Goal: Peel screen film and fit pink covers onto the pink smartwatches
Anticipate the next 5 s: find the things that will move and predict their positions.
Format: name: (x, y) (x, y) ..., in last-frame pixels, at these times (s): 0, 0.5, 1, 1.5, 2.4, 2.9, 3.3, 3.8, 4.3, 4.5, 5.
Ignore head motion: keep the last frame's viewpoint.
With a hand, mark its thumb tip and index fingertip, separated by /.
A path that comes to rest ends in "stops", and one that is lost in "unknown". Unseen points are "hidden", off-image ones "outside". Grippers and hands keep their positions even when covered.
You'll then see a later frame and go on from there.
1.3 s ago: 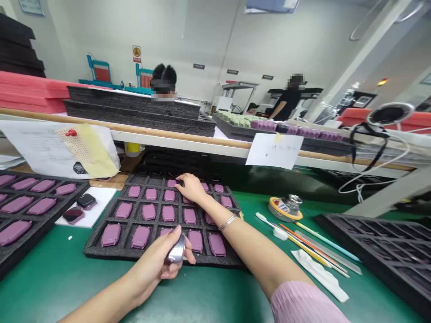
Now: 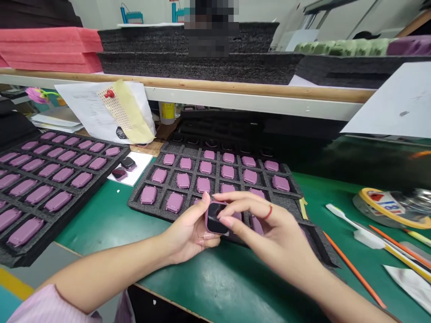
pink smartwatch: (217, 218) (219, 222) (220, 224) (220, 224) (215, 176) (188, 151) stops
clear screen film: (217, 218) (253, 172) (220, 222) hidden hidden hidden hidden hidden hidden hidden hidden
left hand: (214, 191)/(224, 214) (214, 192)/(235, 211) (213, 192)/(235, 216) (217, 196)/(223, 215) (205, 181)/(210, 201) (225, 226)/(223, 233) (222, 231)/(225, 235) stops
right hand: (222, 215)/(222, 218) (262, 193)/(270, 182) (243, 249)/(219, 240) (215, 235)/(219, 208) (208, 181)/(207, 166) (190, 152)/(191, 145) (236, 145)/(237, 143) (231, 141)/(231, 137) (233, 145)/(234, 143) (224, 141)/(224, 139) (225, 146)/(229, 144)

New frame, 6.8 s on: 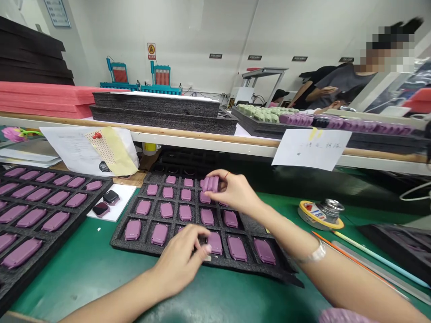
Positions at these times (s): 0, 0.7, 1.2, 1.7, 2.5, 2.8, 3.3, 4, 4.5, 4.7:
pink smartwatch: (215, 185) (218, 257) (217, 250) (216, 253) (217, 251) (219, 249) (218, 249) (214, 252) (218, 260) (218, 252)
pink smartwatch: (210, 185) (209, 253) (209, 247) (207, 251) (209, 252) (211, 247) (210, 248) (206, 253) (209, 262) (210, 253)
pink smartwatch: (205, 185) (200, 253) (200, 247) (198, 251) (200, 255) (200, 247) (200, 246) (195, 256) (199, 265) (200, 258)
left hand: (208, 243)/(210, 237) (202, 229)/(215, 253) (223, 253)/(218, 256) (229, 277)/(212, 261) (224, 276)/(217, 227) (227, 270)/(215, 233) (215, 249)/(213, 235) (225, 275)/(217, 237) (222, 270)/(227, 247) (224, 277)/(220, 226)
right hand: (206, 193)/(207, 178) (195, 269)/(189, 223) (198, 267)/(196, 208) (196, 267)/(195, 208) (195, 274)/(198, 202) (197, 266)/(204, 208) (197, 261)/(207, 206) (198, 295)/(204, 217) (207, 252)/(193, 213) (195, 273)/(198, 204)

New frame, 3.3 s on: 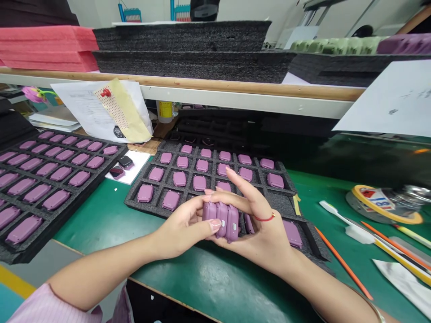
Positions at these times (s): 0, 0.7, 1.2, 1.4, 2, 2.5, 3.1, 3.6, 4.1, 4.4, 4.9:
pink smartwatch: (232, 223) (226, 224) (230, 233) (231, 225) (218, 216) (210, 222) (209, 223) (213, 220) (235, 191) (214, 195) (209, 194)
pink smartwatch: (222, 220) (216, 223) (219, 233) (221, 225) (202, 222) (193, 223) (191, 225) (193, 211) (193, 207) (194, 208) (205, 217)
pink smartwatch: (210, 215) (204, 224) (207, 234) (209, 227) (190, 216) (187, 225) (187, 228) (185, 208) (184, 202) (186, 209) (191, 224)
clear screen film: hidden hidden hidden hidden (216, 215) (246, 166) (210, 223) hidden hidden hidden hidden
clear screen film: hidden hidden hidden hidden hidden hidden hidden hidden hidden (195, 207) (207, 217)
left hand: (228, 221)/(228, 207) (237, 248)/(232, 210) (233, 243)/(244, 222) (235, 250)/(239, 198) (211, 194)/(219, 209) (205, 192)/(229, 210) (207, 195)/(227, 215) (206, 192)/(213, 211) (206, 187)/(208, 198) (201, 180)/(210, 204) (207, 188)/(217, 218)
right hand: (205, 230)/(225, 172) (202, 261)/(219, 185) (218, 223)/(206, 181) (201, 240)/(213, 172) (211, 225)/(219, 223) (260, 189)/(268, 180) (240, 249)/(213, 240) (208, 234)/(212, 203) (231, 200)/(231, 182) (213, 202)/(211, 186) (208, 229)/(212, 227)

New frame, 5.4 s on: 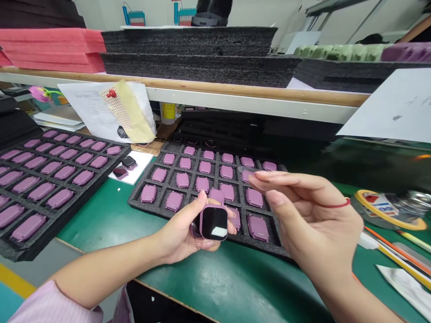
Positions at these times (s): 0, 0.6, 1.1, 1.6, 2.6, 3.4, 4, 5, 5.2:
pink smartwatch: (214, 223) (213, 223) (214, 228) (216, 192) (217, 192) (217, 192) (217, 192) hidden hidden
pink smartwatch: (196, 228) (196, 230) (195, 229) (216, 240) (216, 220) (217, 221) (219, 225) (215, 194) (220, 176)
clear screen film: (246, 172) (214, 222) hidden hidden hidden hidden hidden hidden hidden
clear screen film: hidden hidden hidden (216, 240) (243, 202) (218, 222) hidden hidden hidden
left hand: (212, 189)/(232, 218) (211, 191)/(224, 220) (211, 190)/(224, 221) (231, 206)/(232, 239) (211, 189)/(238, 215) (210, 189)/(234, 220) (211, 191)/(221, 216) (204, 181)/(201, 193) (211, 188)/(207, 200)
right hand: (267, 190)/(273, 183) (231, 249)/(210, 245) (210, 243)/(214, 209) (214, 196)/(216, 183) (254, 195)/(257, 205) (248, 241)/(225, 236) (209, 242)/(214, 207) (217, 203)/(210, 195) (216, 187)/(212, 176)

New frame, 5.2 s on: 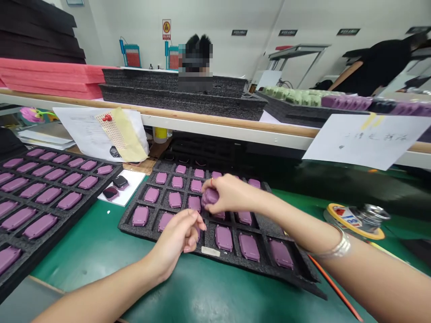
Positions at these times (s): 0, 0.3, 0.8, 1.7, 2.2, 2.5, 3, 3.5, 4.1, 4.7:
pink smartwatch: (211, 196) (218, 156) hidden hidden hidden hidden hidden hidden hidden hidden
stack of pink smartwatches: hidden hidden hidden hidden hidden (168, 154) (179, 186) (218, 235) (217, 240) (218, 239)
left hand: (204, 210)/(200, 222) (213, 243)/(216, 247) (212, 249)/(218, 252) (214, 256)/(218, 254) (226, 262)/(217, 254) (220, 259)/(209, 250) (213, 222)/(212, 227) (204, 220)/(224, 229) (231, 267)/(230, 234) (234, 275)/(225, 232)
right hand: (208, 206)/(204, 195) (211, 160)/(213, 156) (233, 164)/(233, 160) (193, 159)/(192, 154) (172, 155)/(174, 151) (163, 155)/(165, 151) (171, 196)/(164, 172) (204, 244)/(202, 212) (203, 256)/(202, 219) (202, 254)/(203, 219)

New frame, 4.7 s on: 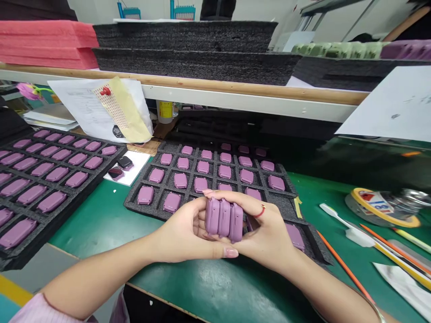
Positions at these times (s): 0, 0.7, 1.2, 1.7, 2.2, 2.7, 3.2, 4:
stack of pink smartwatches: (224, 219) (216, 223) (218, 227) (225, 219) (224, 221) (217, 223) (218, 230) (213, 218)
left hand: (241, 256)/(233, 213) (242, 247)/(233, 217) (238, 239)/(242, 214) (242, 248)/(232, 202) (232, 226)/(231, 211) (241, 247)/(236, 221) (229, 239)/(241, 216) (227, 219)/(227, 196)
right hand: (206, 233)/(208, 198) (203, 247)/(199, 203) (221, 232)/(203, 180) (205, 235)/(226, 170) (207, 230)/(227, 172) (206, 235)/(220, 181) (254, 194)/(228, 167) (205, 226)/(213, 173)

